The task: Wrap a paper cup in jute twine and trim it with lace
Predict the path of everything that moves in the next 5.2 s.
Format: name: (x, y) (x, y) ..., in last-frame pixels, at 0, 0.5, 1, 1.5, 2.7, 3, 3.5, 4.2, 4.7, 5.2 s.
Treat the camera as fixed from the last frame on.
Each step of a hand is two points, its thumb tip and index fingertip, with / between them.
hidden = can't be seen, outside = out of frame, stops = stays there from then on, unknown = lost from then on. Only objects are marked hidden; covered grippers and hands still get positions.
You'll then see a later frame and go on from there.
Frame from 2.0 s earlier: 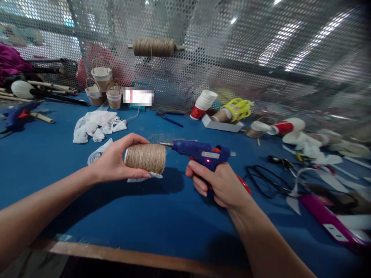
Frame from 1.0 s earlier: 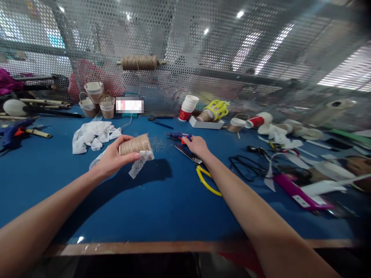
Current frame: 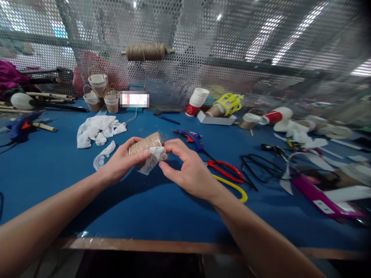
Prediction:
twine-wrapped paper cup: (146, 148) (161, 144) (158, 150) (151, 160) (143, 172) (142, 173) (139, 179) (143, 171) (146, 151) (148, 151)
white lace strip: (154, 158) (162, 154) (156, 150) (149, 151) (145, 165) (145, 168) (145, 173) (154, 160) (154, 145) (155, 146)
left hand: (153, 150)/(147, 145) (161, 162)/(154, 149) (147, 152)/(145, 154) (136, 153)/(142, 137) (140, 146)/(137, 149) (142, 149)/(138, 151) (144, 154)/(140, 156) (142, 143)/(140, 149) (153, 157)/(150, 143) (156, 162)/(148, 139)
right hand: (163, 162)/(161, 158) (171, 154)/(174, 154) (169, 161)/(170, 161) (166, 169)/(168, 169) (161, 181)/(163, 185) (161, 183)/(162, 187) (160, 188)/(162, 193) (161, 180)/(158, 177) (166, 160)/(166, 145) (164, 166)/(159, 157)

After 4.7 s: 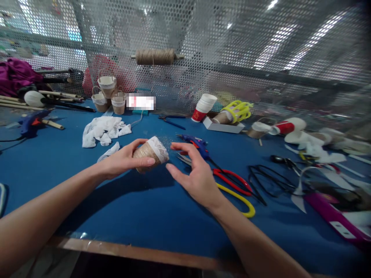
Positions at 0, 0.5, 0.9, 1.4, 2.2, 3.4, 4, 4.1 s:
twine-wrapped paper cup: (150, 154) (152, 154) (153, 156) (155, 160) (152, 155) (155, 161) stops
white lace strip: (159, 149) (160, 150) (161, 152) (163, 156) (161, 152) (163, 156) stops
left hand: (158, 161)/(154, 146) (159, 167)/(152, 143) (159, 171)/(152, 141) (155, 174)/(154, 140) (159, 167)/(152, 141) (160, 180)/(156, 141) (161, 172)/(154, 145) (161, 174)/(155, 146)
right hand: (170, 165)/(171, 150) (168, 171)/(163, 161) (166, 172)/(162, 161) (168, 168)/(164, 158) (182, 155)/(168, 157) (167, 168)/(169, 171) (183, 153)/(180, 161) (182, 152)/(178, 160)

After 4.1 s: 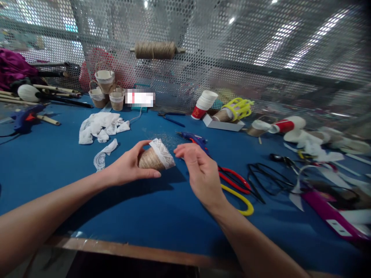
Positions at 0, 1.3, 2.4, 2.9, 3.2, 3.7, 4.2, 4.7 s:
twine-wrapped paper cup: (155, 157) (154, 157) (149, 149) (154, 155) (151, 153) (151, 151) (149, 151) (145, 146)
blue hot glue gun: (195, 140) (195, 140) (195, 140) (195, 140) (195, 140) (196, 140) (205, 136) (206, 162)
white lace strip: (163, 153) (164, 169) (161, 151) (164, 163) (161, 162) (161, 163) (157, 166) (153, 159)
left hand: (160, 172)/(154, 144) (161, 166)/(157, 148) (155, 146)/(152, 147) (163, 166)/(153, 152) (159, 164)/(151, 149) (157, 166)/(151, 145) (157, 164)/(150, 146) (152, 156)/(145, 141)
right hand: (182, 150)/(178, 158) (167, 164)/(167, 161) (170, 158)/(173, 153) (162, 165)/(164, 167) (171, 155)/(173, 152) (196, 142)/(197, 141) (196, 153)/(196, 152) (187, 170)/(192, 175)

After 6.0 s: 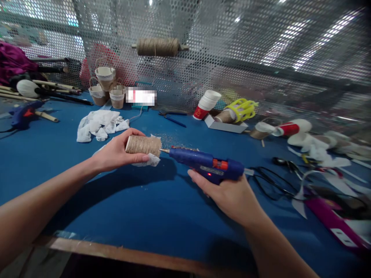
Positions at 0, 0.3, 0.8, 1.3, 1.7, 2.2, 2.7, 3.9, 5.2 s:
blue hot glue gun: (209, 165) (210, 166) (208, 163) (208, 162) (212, 159) (215, 158) (217, 157) (212, 164) (212, 165)
white lace strip: (152, 160) (152, 159) (153, 160) (154, 160) (155, 164) (156, 167) (156, 168) (154, 161) (155, 160)
left hand: (151, 157)/(144, 140) (151, 156)/(144, 140) (151, 157)/(145, 141) (150, 158)/(145, 138) (150, 163)/(147, 138) (150, 164)/(149, 138) (149, 165)/(150, 139) (151, 160)/(146, 138) (151, 159)/(145, 136)
right hand: (190, 172)/(203, 186) (190, 172)/(191, 179) (190, 170)/(192, 182) (189, 170)/(193, 183) (193, 166)/(196, 179) (195, 165)/(201, 180) (196, 163)/(204, 178) (191, 171)/(198, 187) (191, 173)/(199, 188)

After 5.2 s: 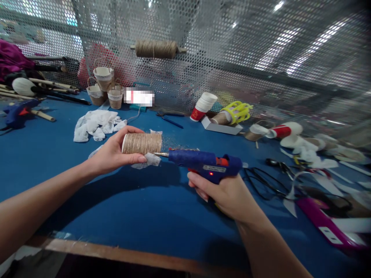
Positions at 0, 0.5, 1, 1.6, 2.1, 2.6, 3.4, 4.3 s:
twine-wrapped paper cup: (143, 144) (146, 153) (145, 150) (144, 146) (147, 153) (137, 142) (142, 148) (156, 157)
blue hot glue gun: (207, 164) (211, 157) (210, 161) (210, 162) (211, 157) (221, 141) (191, 148) (191, 148)
white lace strip: (151, 160) (154, 171) (154, 166) (153, 161) (155, 169) (146, 146) (152, 150) (165, 156)
left hand: (148, 158)/(142, 137) (149, 170)/(146, 141) (150, 164)/(145, 140) (149, 161)/(143, 139) (149, 170)/(147, 141) (139, 134)/(139, 140) (145, 140)/(145, 145) (150, 169)/(159, 156)
right hand: (187, 172)/(194, 188) (191, 165)/(195, 176) (189, 169)/(193, 181) (189, 170)/(193, 183) (191, 165)/(194, 178) (203, 150)/(205, 154) (174, 153)/(171, 142) (167, 159)/(164, 159)

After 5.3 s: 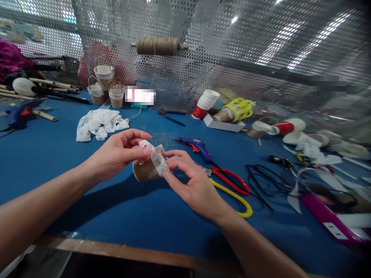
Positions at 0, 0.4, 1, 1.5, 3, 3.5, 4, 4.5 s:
twine-wrapped paper cup: (148, 165) (147, 167) (144, 170) (144, 169) (139, 177) (149, 157) (154, 163) (155, 162)
white lace strip: (156, 157) (153, 160) (152, 167) (151, 165) (149, 172) (158, 153) (162, 158) (163, 159)
left hand: (152, 148)/(149, 139) (151, 148)/(149, 147) (151, 150)/(146, 151) (149, 151)/(144, 152) (151, 151)/(145, 151) (154, 176)/(159, 156) (161, 182)/(154, 152) (159, 179)/(153, 150)
right hand: (165, 172)/(165, 176) (165, 176)/(163, 180) (163, 181)/(162, 186) (163, 179)/(161, 183) (160, 188)/(157, 192) (168, 173)/(166, 171) (169, 164)/(170, 156) (172, 162)/(172, 152)

